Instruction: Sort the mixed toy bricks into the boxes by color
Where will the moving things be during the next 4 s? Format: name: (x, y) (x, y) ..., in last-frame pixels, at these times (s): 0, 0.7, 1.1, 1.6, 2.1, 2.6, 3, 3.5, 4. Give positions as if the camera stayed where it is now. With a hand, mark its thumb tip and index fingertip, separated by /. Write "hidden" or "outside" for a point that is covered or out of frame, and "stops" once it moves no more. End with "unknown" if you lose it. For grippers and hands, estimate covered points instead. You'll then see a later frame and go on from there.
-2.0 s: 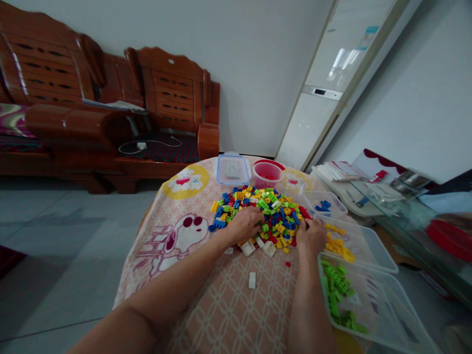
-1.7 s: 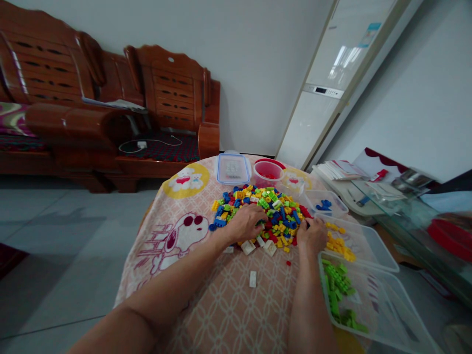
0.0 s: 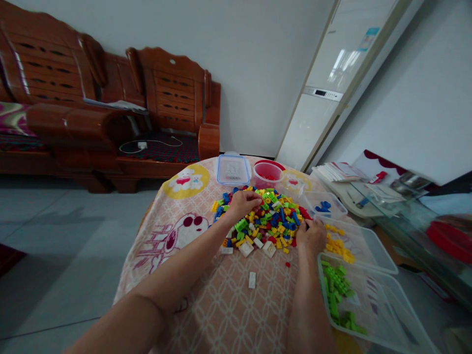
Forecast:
small red brick: (288, 265) (288, 265) (288, 265) (288, 265) (288, 265) (284, 244) (281, 228) (278, 210) (272, 178)
left hand: (261, 201)/(263, 201) (266, 223)/(269, 224) (263, 238)/(263, 239) (265, 221)/(267, 220) (271, 181)/(272, 171) (289, 257)/(290, 261) (288, 259)/(288, 264) (276, 214)/(278, 216) (272, 183)/(275, 180)

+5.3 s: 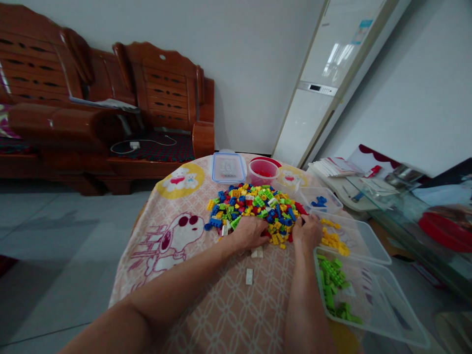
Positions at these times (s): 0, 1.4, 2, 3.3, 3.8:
red toy brick: (265, 234) (266, 222) (260, 221) hidden hidden
left hand: (267, 238)/(262, 235) (265, 223)/(269, 225) (257, 224)/(262, 223) (254, 187)/(257, 184) (240, 209)/(245, 209)

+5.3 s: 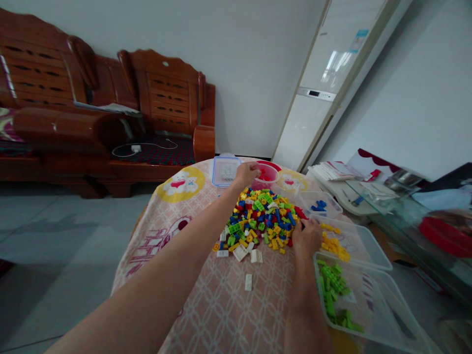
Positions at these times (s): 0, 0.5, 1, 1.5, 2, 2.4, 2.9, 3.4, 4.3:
left hand: (258, 174)/(260, 169) (243, 205)/(241, 204) (238, 200)/(241, 201) (242, 210)/(240, 208) (243, 206)/(240, 208) (245, 203)/(239, 206) (261, 179)/(262, 175) (246, 201)/(248, 204) (243, 203)/(247, 202)

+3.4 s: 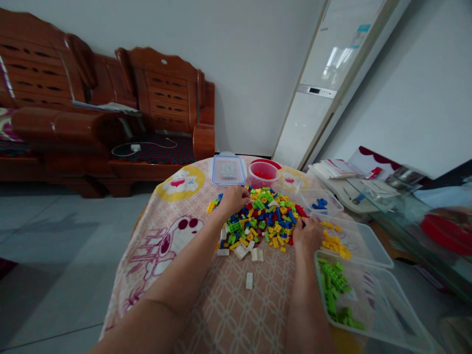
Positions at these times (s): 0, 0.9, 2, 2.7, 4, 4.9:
white toy brick: (257, 255) (257, 255) (257, 255) (257, 255) (257, 255) (289, 185)
left hand: (247, 199)/(248, 202) (244, 200)/(248, 200) (275, 204)/(275, 204) (270, 201)/(271, 199) (250, 232)/(253, 234) (287, 190)/(285, 187)

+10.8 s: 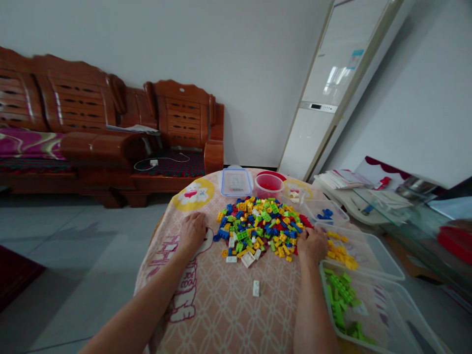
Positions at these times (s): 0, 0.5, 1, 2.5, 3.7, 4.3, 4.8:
left hand: (203, 220)/(206, 216) (204, 221)/(208, 214) (242, 240)/(248, 235) (281, 204)/(284, 200) (257, 238)/(258, 238) (290, 197)/(292, 194) (239, 219)/(241, 223)

